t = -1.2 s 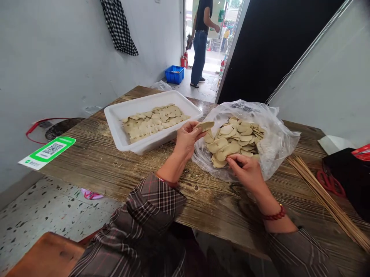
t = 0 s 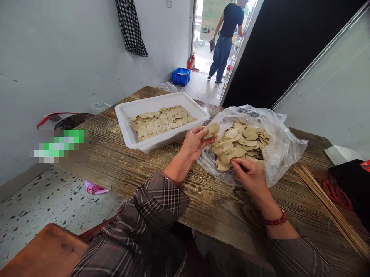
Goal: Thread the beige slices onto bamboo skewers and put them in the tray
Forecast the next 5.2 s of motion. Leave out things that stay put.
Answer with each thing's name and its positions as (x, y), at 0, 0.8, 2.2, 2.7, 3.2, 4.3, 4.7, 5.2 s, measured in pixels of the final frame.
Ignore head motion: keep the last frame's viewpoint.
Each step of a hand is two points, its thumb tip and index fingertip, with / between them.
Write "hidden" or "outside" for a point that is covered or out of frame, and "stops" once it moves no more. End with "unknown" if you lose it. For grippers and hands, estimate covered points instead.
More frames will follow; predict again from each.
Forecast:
bamboo skewer with beige slices: (226, 153) (225, 154) (224, 150) (225, 150) (226, 150) (224, 149) (228, 149) (260, 139)
beige oval slice: (212, 130) (215, 131) (217, 132) (220, 134) (220, 132) (219, 135) (222, 135) (261, 120)
left hand: (209, 130)/(207, 129) (212, 131)/(208, 130) (216, 131)/(217, 131) (222, 135)/(221, 133) (224, 137)/(227, 136) (225, 135)/(224, 135) (223, 134)/(225, 135) (232, 156)/(235, 150)
right hand: (232, 163)/(228, 165) (231, 163)/(227, 164) (231, 161)/(226, 162) (232, 161)/(227, 162) (231, 159)/(226, 161) (227, 161)/(223, 164) (233, 159)/(228, 161) (263, 148)/(255, 148)

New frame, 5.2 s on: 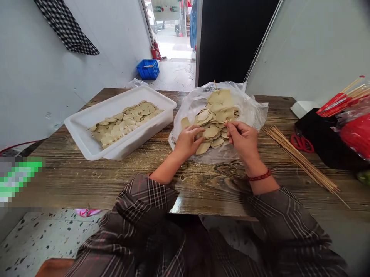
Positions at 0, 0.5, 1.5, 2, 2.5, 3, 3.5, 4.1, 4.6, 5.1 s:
bamboo skewer with beige slices: (224, 116) (221, 117) (223, 116) (221, 117) (209, 129) (204, 139) (201, 142) stops
beige oval slice: (220, 97) (217, 98) (219, 99) (216, 99) (198, 113) (190, 128) (189, 131) stops
small beige oval slice: hidden (197, 131) (200, 140) (188, 125) (179, 123) (174, 122) (170, 118) (174, 119) stops
left hand: (206, 139)/(207, 133) (205, 135)/(207, 137) (202, 148)/(204, 145) (190, 125)/(192, 123) (181, 125)/(177, 117) (176, 122)/(173, 118) (170, 118)/(169, 115) (173, 120)/(171, 118) (175, 121)/(172, 120) (178, 120)/(173, 119)
right hand: (227, 124)/(224, 125) (226, 124)/(221, 126) (227, 124)/(222, 125) (226, 126)/(221, 127) (215, 136)/(212, 138) (211, 147)/(209, 148) (210, 150)/(207, 151) stops

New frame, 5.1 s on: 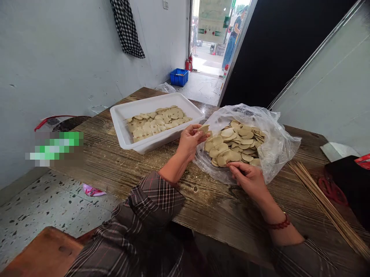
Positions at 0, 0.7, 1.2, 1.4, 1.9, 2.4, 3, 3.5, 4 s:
small beige oval slice: (203, 129) (205, 130) (205, 132) (207, 131) (207, 131) (212, 132) (207, 133) (209, 133) (212, 130)
left hand: (206, 130)/(202, 128) (203, 131)/(202, 129) (204, 131)/(202, 131) (206, 130)/(203, 131) (206, 132)/(203, 131) (211, 133)/(207, 133) (210, 129)/(213, 130) (214, 133)/(216, 132) (217, 136)/(220, 137)

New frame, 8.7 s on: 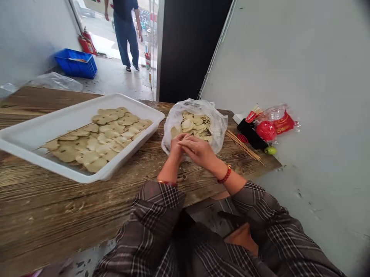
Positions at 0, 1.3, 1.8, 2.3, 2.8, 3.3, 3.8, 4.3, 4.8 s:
thin bamboo skewer: hidden hidden (238, 140) (238, 137) (238, 134) (211, 134) (202, 136) (205, 132) (198, 141)
beige oval slice: hidden hidden hidden hidden hidden (199, 141) (199, 141) (199, 141) (187, 134)
left hand: (190, 136)/(191, 137) (192, 135)/(189, 136) (193, 136)/(189, 136) (192, 137)/(189, 138) (192, 136)/(190, 137) (192, 142)/(191, 137) (192, 146)/(192, 140) (195, 145)/(194, 145) (186, 136)/(182, 134)
right hand: (182, 148)/(176, 146) (238, 138)/(237, 139) (233, 142)/(233, 143) unknown

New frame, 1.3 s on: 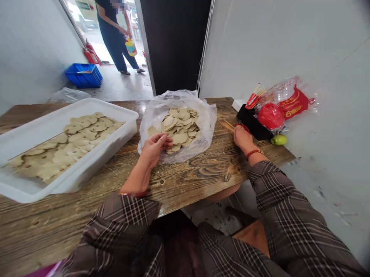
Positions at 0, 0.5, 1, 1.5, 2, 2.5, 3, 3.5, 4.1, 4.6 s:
thin bamboo skewer: hidden (237, 132) (234, 129) (231, 126) (191, 131) (185, 134) (188, 129) (178, 140) (174, 147) (173, 147)
beige oval slice: hidden hidden hidden hidden (179, 140) (179, 140) (179, 140) (160, 135) (153, 133) (155, 133)
left hand: (169, 135)/(169, 135) (169, 136)/(170, 136) (169, 137)/(170, 138) (169, 136)/(169, 137) (174, 142)/(173, 137) (175, 146)/(175, 139) (177, 145)/(177, 145) (161, 137)/(159, 134) (155, 134)/(152, 133) (157, 135)/(155, 133)

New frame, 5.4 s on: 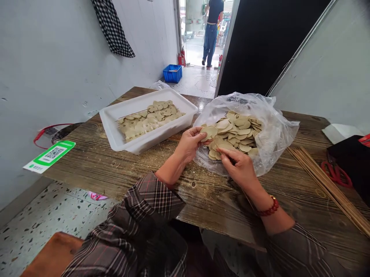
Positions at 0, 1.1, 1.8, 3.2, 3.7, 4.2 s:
thin bamboo skewer: (219, 149) (218, 149) (221, 148) (242, 138) (240, 138) (238, 138)
beige oval slice: (209, 132) (211, 135) (217, 140) (247, 126) (244, 125) (239, 127)
left hand: (209, 133)/(205, 132) (211, 135)/(208, 133) (218, 138)/(215, 138) (220, 148)/(220, 146) (219, 149)/(222, 149) (214, 145)/(215, 139)
right hand: (222, 156)/(215, 151) (222, 155)/(215, 152) (223, 152)/(220, 154) (242, 140)/(236, 139) stops

